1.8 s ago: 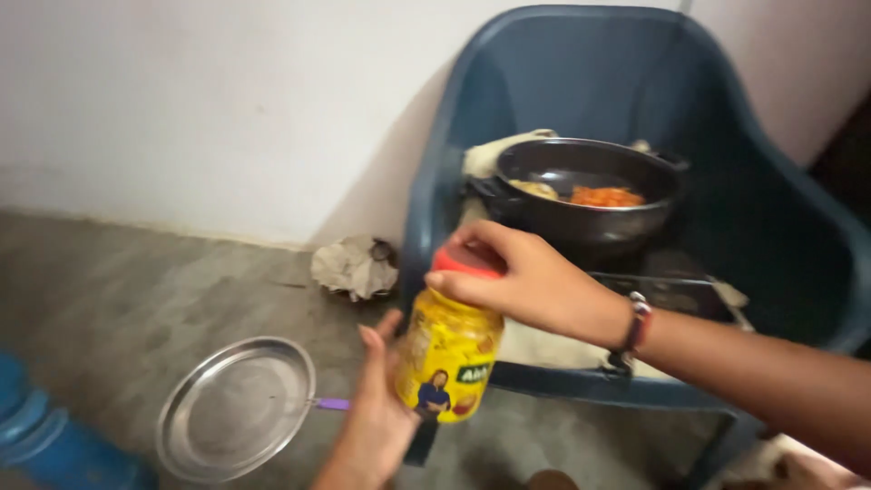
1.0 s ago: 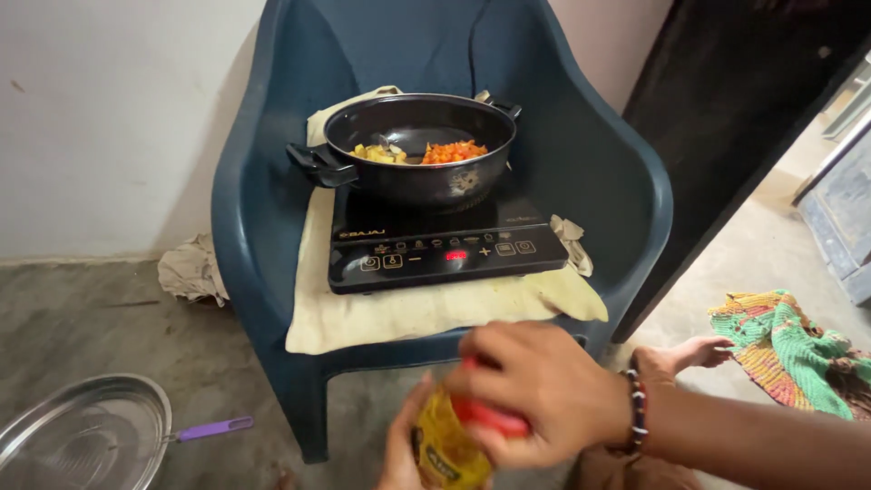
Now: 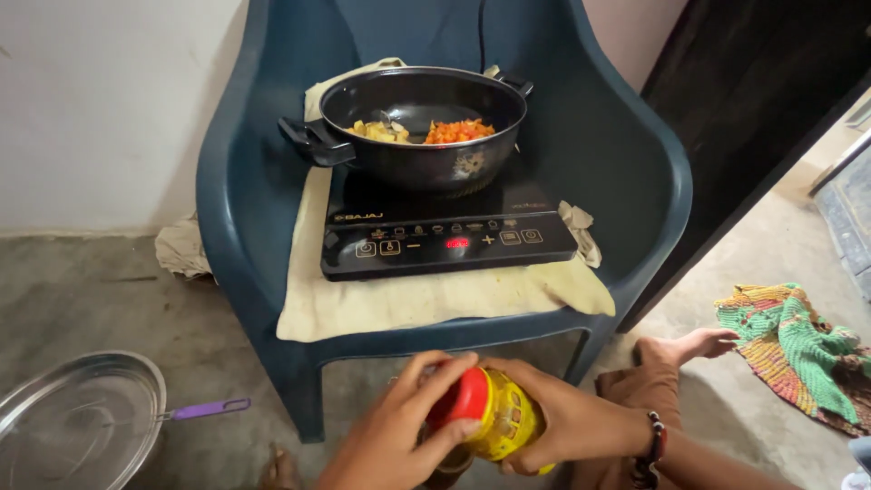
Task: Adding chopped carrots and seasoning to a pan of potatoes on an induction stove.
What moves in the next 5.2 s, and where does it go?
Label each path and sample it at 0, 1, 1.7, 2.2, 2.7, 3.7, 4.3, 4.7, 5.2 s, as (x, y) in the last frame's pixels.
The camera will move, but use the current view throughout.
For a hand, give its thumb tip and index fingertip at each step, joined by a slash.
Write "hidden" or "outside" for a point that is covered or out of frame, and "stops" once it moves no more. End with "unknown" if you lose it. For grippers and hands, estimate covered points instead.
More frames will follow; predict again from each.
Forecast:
yellow plastic spice jar: (512, 418) (520, 400) (523, 374) (553, 336) (530, 332) (483, 421) (375, 337) (370, 308) (363, 297)
red jar lid: (460, 400) (457, 400) (453, 390) (460, 381) (461, 379) (435, 452) (344, 395) (339, 373) (332, 363)
yellow plastic measuring spoon: hidden hidden hidden hidden hidden (501, 474) (425, 349) (419, 328) (406, 285)
left hand: (477, 434)/(481, 364) (481, 431)/(463, 359) (484, 397)/(454, 351) (465, 429)/(455, 329) (476, 418)/(466, 337) (396, 357)/(478, 378) (281, 353)/(353, 311) (285, 338)/(338, 300) (277, 333)/(323, 290)
right hand: (509, 467)/(474, 363) (530, 441)/(488, 355) (538, 414)/(493, 334) (593, 381)/(540, 284) (587, 357)/(508, 293) (509, 478)/(457, 365) (523, 368)/(494, 315) (433, 345)/(419, 327) (450, 289)/(420, 268)

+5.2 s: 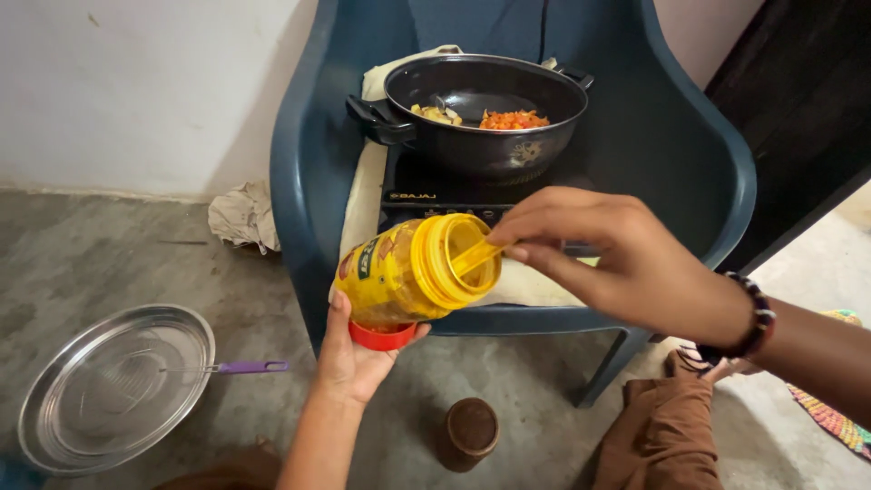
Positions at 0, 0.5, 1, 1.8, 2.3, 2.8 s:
yellow plastic spice jar: (415, 272) (424, 299) (438, 302) (421, 301) stops
red jar lid: (382, 331) (393, 358) stops
yellow plastic measuring spoon: (475, 256) (494, 280) (499, 295) (510, 263) (508, 273) (508, 273)
left hand: (338, 296)/(376, 263) (343, 314)/(391, 289) (363, 317)/(399, 292) (351, 317)/(388, 297) stops
right hand: (518, 263)/(490, 241) (548, 282)/(523, 249) (513, 310)/(502, 296) (577, 251)/(565, 245) (572, 261)/(561, 255) (578, 257)/(564, 256)

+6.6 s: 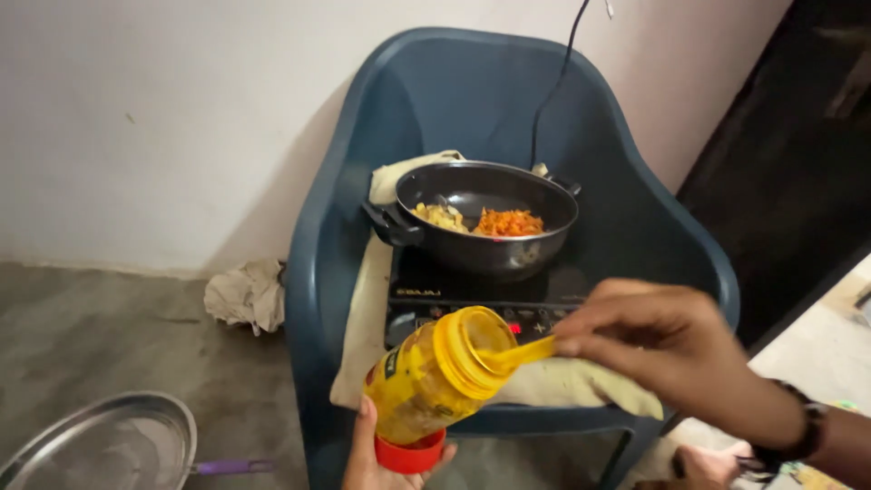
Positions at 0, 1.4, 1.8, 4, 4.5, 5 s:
yellow plastic spice jar: (435, 376) (459, 412) (465, 415) hidden hidden (424, 373)
red jar lid: (410, 451) (414, 477) (418, 479) hidden hidden (404, 441)
yellow plastic measuring spoon: (510, 357) (527, 413) (531, 409) (546, 191) (533, 173) (519, 341)
left hand: (361, 400)/(399, 382) (375, 418)/(411, 389) (385, 416)/(421, 399) unknown
right hand: (581, 333)/(568, 321) (560, 407)/(544, 396) (552, 413)/(540, 403) (577, 182)/(577, 180) (575, 176)/(574, 165) (595, 339)/(581, 329)

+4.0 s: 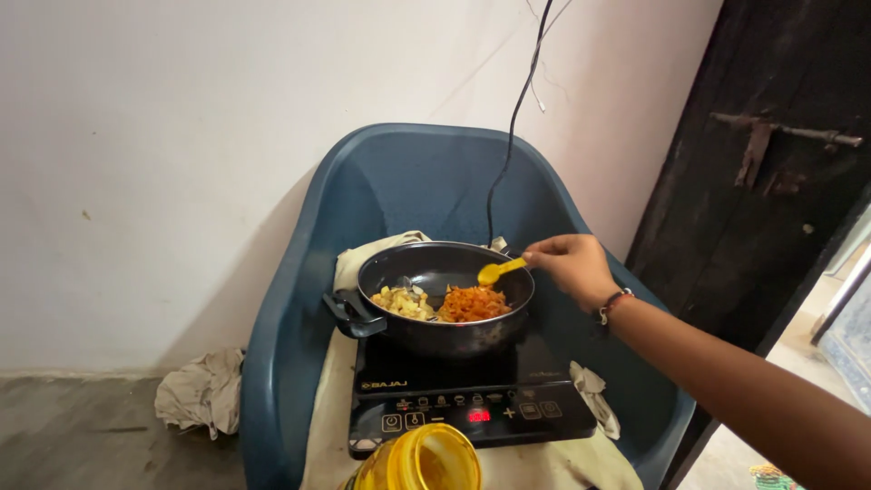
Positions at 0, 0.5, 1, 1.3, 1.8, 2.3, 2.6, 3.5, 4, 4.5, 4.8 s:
yellow plastic spice jar: hidden hidden (394, 473) (415, 454) (437, 399) (428, 389) (414, 387) (343, 366) (341, 369) (345, 373) (366, 377)
red jar lid: hidden hidden outside outside (390, 474) (384, 471) (371, 471) (325, 443) (338, 440) (332, 449) (341, 458)
yellow plastic measuring spoon: (502, 268) (485, 257) (483, 439) (510, 461) (518, 400) (510, 361) (514, 347) (502, 262) (493, 246) (507, 267) (510, 249)
right hand: (530, 258)/(530, 255) (523, 258)/(522, 248) (557, 431)/(543, 420) (552, 461)/(531, 440) (537, 410)/(523, 395) (573, 343)/(553, 340) (591, 332)/(569, 335) (530, 254)/(531, 249) (516, 240)/(519, 234) (530, 260)/(533, 253) (550, 248)/(546, 236)

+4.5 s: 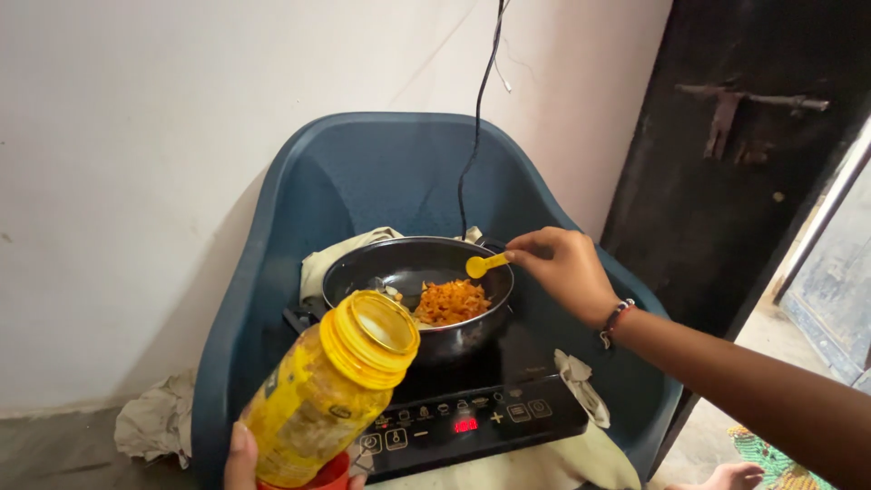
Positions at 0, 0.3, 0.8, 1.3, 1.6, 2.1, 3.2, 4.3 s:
yellow plastic spice jar: (324, 392) (346, 395) (403, 414) (419, 417) (394, 415) (397, 426) (398, 434) hidden
red jar lid: (316, 476) (325, 488) outside outside outside outside outside hidden
yellow plastic measuring spoon: (487, 263) (490, 245) (484, 384) (495, 387) (490, 348) (498, 369) (489, 389) (491, 261)
left hand: (234, 417)/(289, 395) (252, 432)/(303, 396) (304, 422)/(347, 413) (330, 433)/(354, 434) (304, 437)/(352, 432) (299, 438)/(341, 431) (301, 446)/(341, 430) unknown
right hand: (511, 254)/(514, 246) (533, 242)/(527, 229) (524, 370)/(504, 357) (524, 369)/(504, 361) (564, 322)/(541, 319) (578, 340)/(553, 331) (560, 359)/(537, 354) (523, 254)/(523, 245)

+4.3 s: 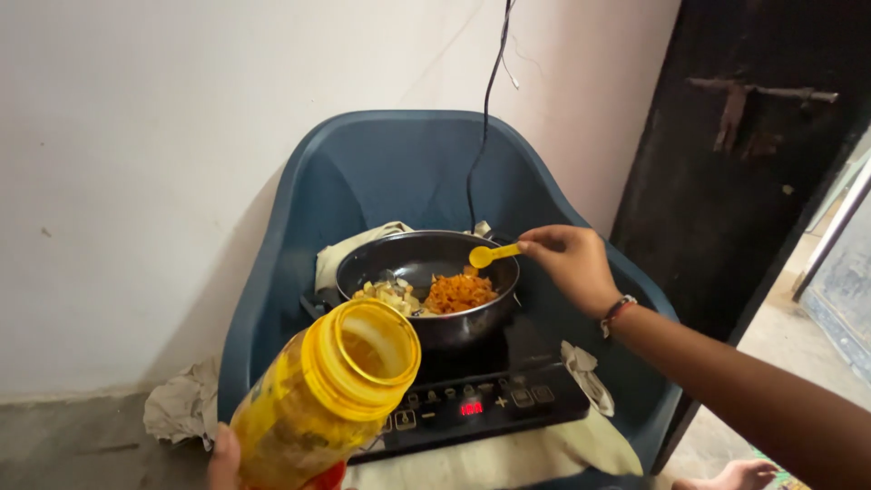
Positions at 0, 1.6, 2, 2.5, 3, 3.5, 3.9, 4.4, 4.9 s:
yellow plastic spice jar: hidden hidden hidden hidden (321, 374) (320, 376) (320, 377) (322, 396) (340, 473)
red jar lid: hidden hidden hidden hidden (310, 449) (310, 451) (297, 460) outside outside
yellow plastic measuring spoon: (494, 253) (467, 305) (475, 292) (491, 243) (485, 243) (488, 236) (477, 243) (430, 289) (369, 456)
right hand: (525, 245)/(525, 238) (532, 281)/(519, 273) (543, 267)/(529, 259) (549, 231)/(537, 229) (519, 232)/(518, 229) (517, 228)/(519, 221) (506, 243)/(503, 234) (511, 272)/(498, 258) (456, 448)/(432, 427)

